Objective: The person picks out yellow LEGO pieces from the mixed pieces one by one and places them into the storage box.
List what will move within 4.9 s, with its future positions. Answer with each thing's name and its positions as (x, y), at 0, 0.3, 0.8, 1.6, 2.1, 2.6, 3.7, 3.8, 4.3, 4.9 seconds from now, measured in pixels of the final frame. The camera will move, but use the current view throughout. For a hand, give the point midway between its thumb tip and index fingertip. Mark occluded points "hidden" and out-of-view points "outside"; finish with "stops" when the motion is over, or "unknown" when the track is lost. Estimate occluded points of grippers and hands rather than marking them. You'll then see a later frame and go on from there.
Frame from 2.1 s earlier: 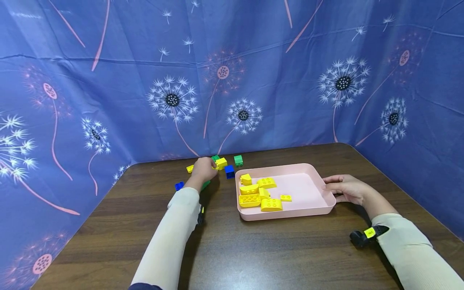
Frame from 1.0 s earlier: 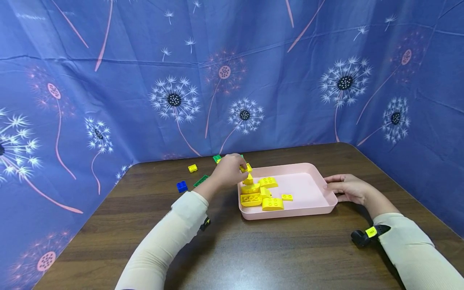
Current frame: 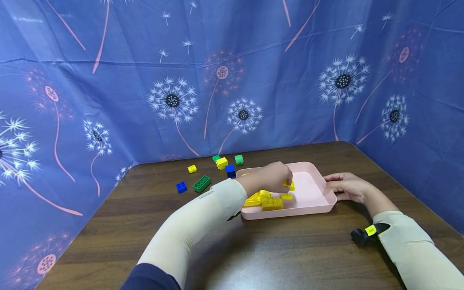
flat square yellow LEGO piece: (290, 186) (299, 187) (303, 197) stops
left hand: (294, 189) (301, 188) (304, 196) (304, 183) (276, 170) (244, 168) (225, 164) (225, 163) (229, 161) (225, 168)

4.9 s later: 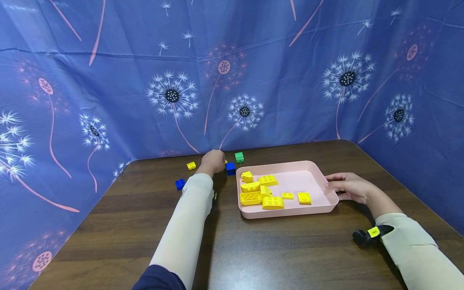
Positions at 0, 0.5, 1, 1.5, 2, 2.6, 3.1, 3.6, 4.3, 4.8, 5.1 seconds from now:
chunky yellow LEGO brick: (225, 162) (224, 163) (223, 167) (222, 166) (222, 166) (239, 163) (263, 173) (288, 196) (294, 202) stops
left hand: (226, 166) (229, 166) (227, 169) (225, 168) (226, 168) (246, 166) (271, 177) (296, 200) (301, 208) (300, 206) (295, 206)

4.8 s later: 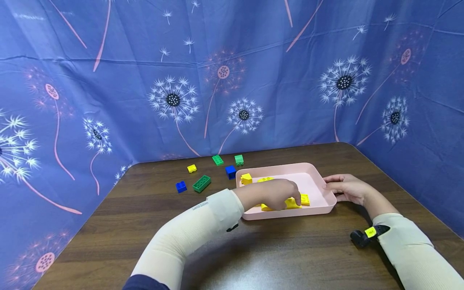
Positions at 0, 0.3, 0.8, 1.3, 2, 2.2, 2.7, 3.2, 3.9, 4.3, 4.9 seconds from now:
left hand: (298, 207) (293, 207) (281, 204) (253, 191) (218, 177) (213, 177) (209, 174) (208, 170) (196, 168) (200, 173) (199, 171)

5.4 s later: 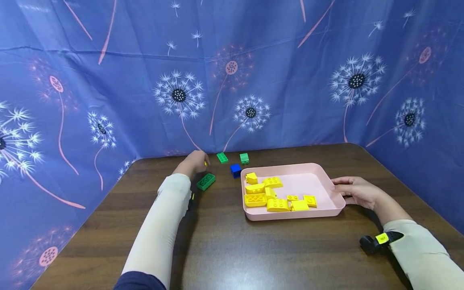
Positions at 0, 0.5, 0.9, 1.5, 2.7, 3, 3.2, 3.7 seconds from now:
small yellow LEGO brick: (206, 164) (209, 166) (217, 170) (253, 183) (298, 191) (296, 195) (296, 195) (295, 190)
left hand: (210, 167) (214, 170) (224, 175) (262, 187) (304, 200) stops

